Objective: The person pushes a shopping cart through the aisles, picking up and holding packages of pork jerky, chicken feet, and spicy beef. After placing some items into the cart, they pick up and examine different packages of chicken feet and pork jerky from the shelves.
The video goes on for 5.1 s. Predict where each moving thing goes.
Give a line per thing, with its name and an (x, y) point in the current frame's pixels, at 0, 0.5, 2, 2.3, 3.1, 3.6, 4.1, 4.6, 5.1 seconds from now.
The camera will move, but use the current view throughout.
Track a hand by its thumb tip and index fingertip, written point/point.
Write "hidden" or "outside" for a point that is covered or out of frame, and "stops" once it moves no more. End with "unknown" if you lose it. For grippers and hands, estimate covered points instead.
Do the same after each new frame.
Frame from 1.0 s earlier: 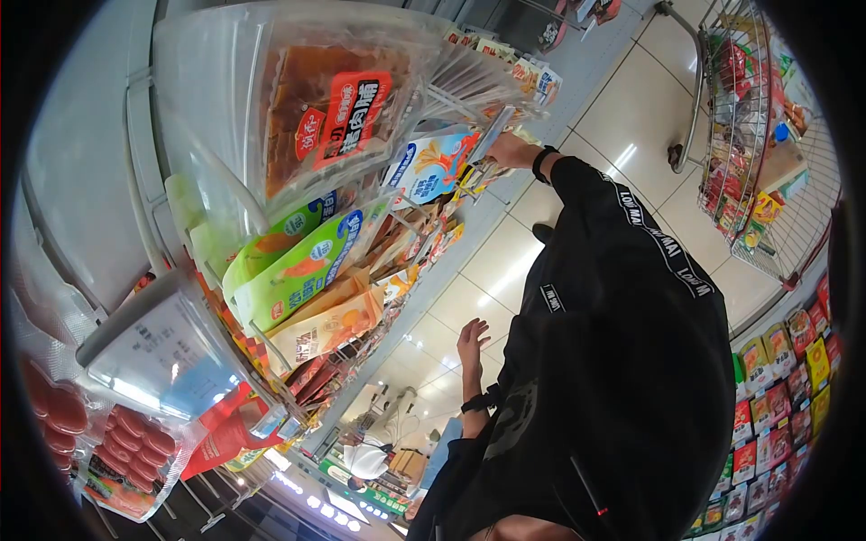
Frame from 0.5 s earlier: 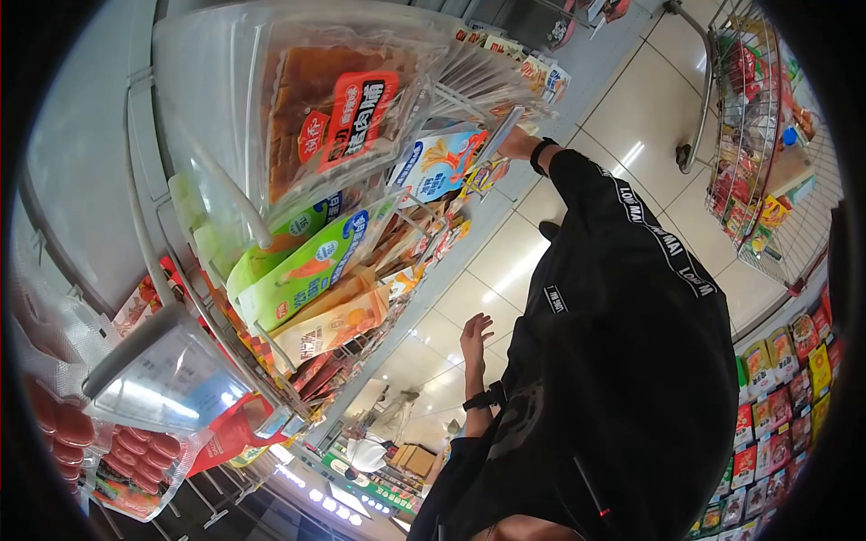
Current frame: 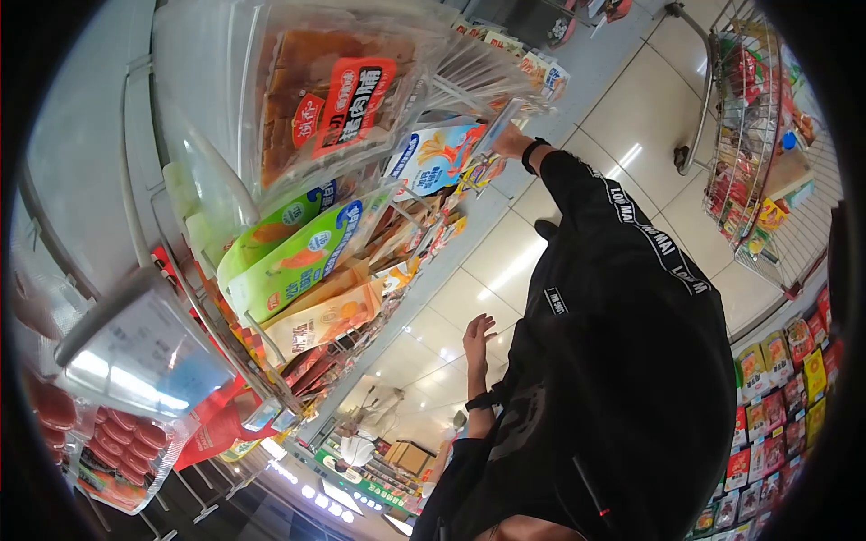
yellow chicken feet pouch: (773, 214) (773, 214) (786, 228) (785, 231) (801, 282) (755, 260) (738, 265) (740, 273) (587, 421)
yellow and red spicy beef packet: hidden hidden (826, 252) (826, 252) (826, 252) (789, 221) (786, 229) (828, 312) (638, 455)
left hand: (484, 319)/(486, 314) (505, 283)/(508, 276) (644, 297)/(636, 291) (675, 274)/(665, 266) (786, 277)/(794, 270) (750, 298)/(760, 285) (727, 301)/(732, 290) (733, 310)/(725, 288) (542, 461)/(553, 438)
right hand: (483, 138)/(481, 131) (623, 209)/(623, 208) (774, 216)/(774, 200) (773, 219)/(773, 215) (829, 311)/(831, 306) (768, 217)/(775, 197) (789, 232)/(790, 229) unknown

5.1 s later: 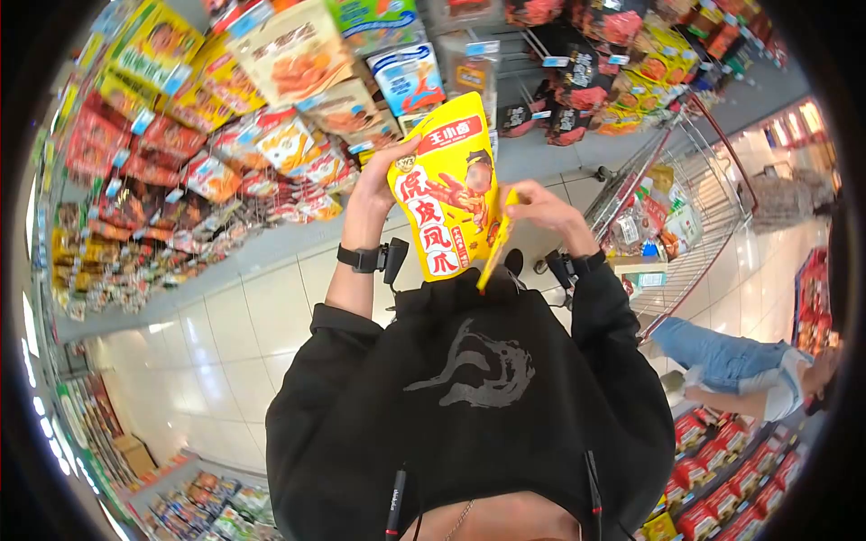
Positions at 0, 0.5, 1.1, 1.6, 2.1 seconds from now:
yellow chicken feet pouch: (447, 189) (410, 220) (431, 246) (368, 299) (263, 383)
yellow and red spicy beef packet: (498, 241) (452, 278) (470, 300) (455, 335) (374, 350)
left hand: (419, 140)/(434, 137) (380, 199)/(395, 190) (400, 241)/(413, 229) (371, 317)/(370, 302) (267, 393)/(265, 381)
right hand: (512, 209)/(507, 210) (458, 237)/(456, 235) (478, 260)/(476, 260) (461, 290)/(456, 291) (382, 329)/(383, 327)

